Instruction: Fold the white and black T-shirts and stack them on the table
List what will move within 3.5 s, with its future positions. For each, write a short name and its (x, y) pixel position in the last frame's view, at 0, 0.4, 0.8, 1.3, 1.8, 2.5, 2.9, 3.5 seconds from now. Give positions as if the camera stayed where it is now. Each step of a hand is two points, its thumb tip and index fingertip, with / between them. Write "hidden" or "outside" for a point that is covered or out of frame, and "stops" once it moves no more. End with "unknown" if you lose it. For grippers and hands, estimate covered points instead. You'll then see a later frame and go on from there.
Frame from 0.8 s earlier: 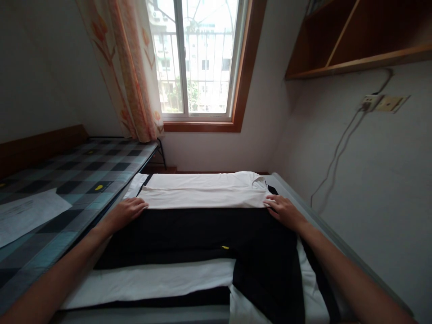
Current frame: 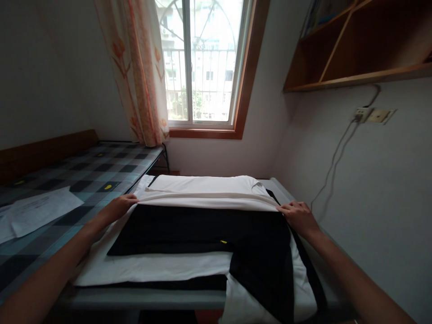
white T-shirt: (208, 193) (204, 201) (202, 208) (203, 207) (204, 206) (205, 212) stops
left hand: (132, 203)/(141, 205) (117, 211)/(125, 212) (131, 220)/(135, 219) (148, 207)/(149, 207) (160, 186)/(161, 183) (162, 181)/(162, 181) (161, 177)/(159, 179) (156, 179)/(155, 181)
right hand: (285, 211)/(276, 209) (294, 223)/(282, 222) (279, 230)/(274, 229) (261, 216)/(259, 215) (256, 191)/(254, 188) (247, 180)/(249, 180) (244, 178)/(245, 179) (244, 177)/(245, 177)

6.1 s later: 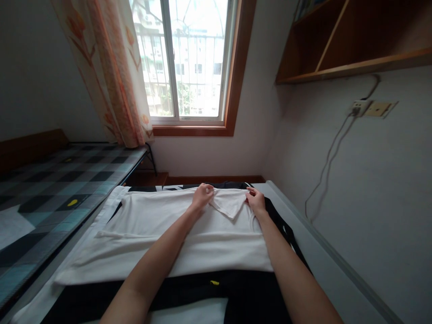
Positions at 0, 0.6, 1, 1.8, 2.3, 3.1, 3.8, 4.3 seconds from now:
white T-shirt: (193, 229) (192, 232) (189, 228) (192, 226) (194, 226) (187, 240) (188, 238) (194, 237)
left hand: (215, 192)/(216, 189) (221, 200)/(220, 191) (196, 200)/(196, 191) (132, 195)/(136, 192) (130, 190)/(131, 191) (100, 240)/(106, 237) (117, 236)/(119, 230) (198, 242)/(200, 223)
right hand: (248, 192)/(247, 188) (230, 197)/(235, 189) (231, 197)/(236, 189) (246, 193)/(245, 191) unknown

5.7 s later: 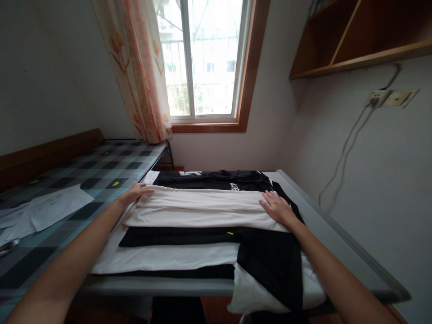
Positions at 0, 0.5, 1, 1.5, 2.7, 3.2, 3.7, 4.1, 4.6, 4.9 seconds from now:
white T-shirt: (206, 208) (210, 209) (210, 209) (208, 207) (204, 197) (216, 196) (224, 195) stops
right hand: (261, 202)/(261, 193) (272, 193)/(277, 191) (274, 192)/(276, 191) (278, 190)/(282, 189) (247, 191)/(249, 186) (247, 191)/(249, 186) (248, 192)/(250, 186) (248, 192)/(249, 187) (248, 193)/(249, 187) (262, 188)/(265, 185)

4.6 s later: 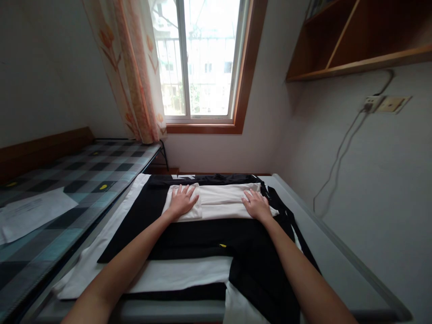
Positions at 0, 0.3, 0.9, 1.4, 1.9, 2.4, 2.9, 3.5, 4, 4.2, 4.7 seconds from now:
white T-shirt: (217, 202) (217, 202) (216, 202) (217, 201) (203, 202) (201, 199) (201, 200) (203, 202) (202, 202) (217, 202) (224, 202)
left hand: (198, 196)/(195, 187) (203, 206)/(204, 195) (203, 207)/(205, 197) (204, 208)/(208, 196) (206, 207)/(210, 198) (212, 216)/(215, 216) (212, 212)/(209, 215) (208, 213)/(212, 198) (200, 189)/(203, 187) (195, 187)/(198, 187) (198, 184)/(206, 188)
right hand: (242, 198)/(244, 192) (257, 194)/(260, 190) (256, 194)/(258, 189) (251, 184)/(251, 185) (221, 182)/(219, 182) (213, 185)/(214, 185) (210, 185)/(210, 182) (228, 194)/(230, 193) (223, 196)/(226, 193) (240, 193)/(242, 189) (238, 177)/(236, 175)

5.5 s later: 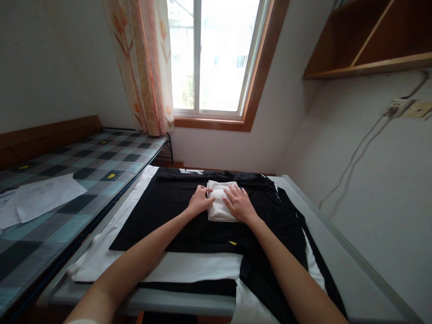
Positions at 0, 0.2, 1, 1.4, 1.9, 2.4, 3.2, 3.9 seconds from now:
white T-shirt: (222, 201) (222, 200) (225, 200) (241, 198) (244, 198) (247, 196) (249, 195) (253, 194)
right hand: (223, 199)/(223, 190) (220, 202)/(220, 190) (234, 202)/(237, 197) (257, 192)/(259, 186) (256, 198)/(270, 184) (255, 192)/(262, 187) (252, 200)/(261, 189) (258, 203)/(263, 189)

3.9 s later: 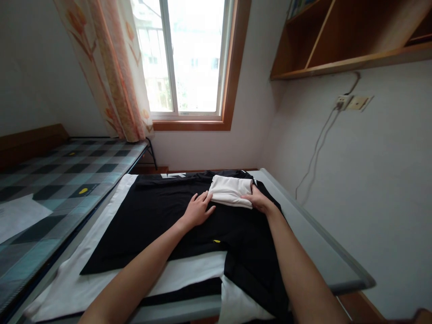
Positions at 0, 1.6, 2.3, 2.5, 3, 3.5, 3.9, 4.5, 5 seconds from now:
white T-shirt: (232, 191) (270, 179) stops
left hand: (215, 208)/(214, 194) (214, 206)/(214, 198) (178, 192)/(171, 182) (176, 194)/(170, 183) unknown
right hand: (239, 198)/(243, 184) (273, 186)/(281, 177) (261, 186)/(266, 178) (262, 186)/(267, 179) (260, 182)/(263, 175) (257, 180)/(263, 174) (236, 185)/(241, 177) (232, 195)/(235, 186) (236, 194)/(238, 188)

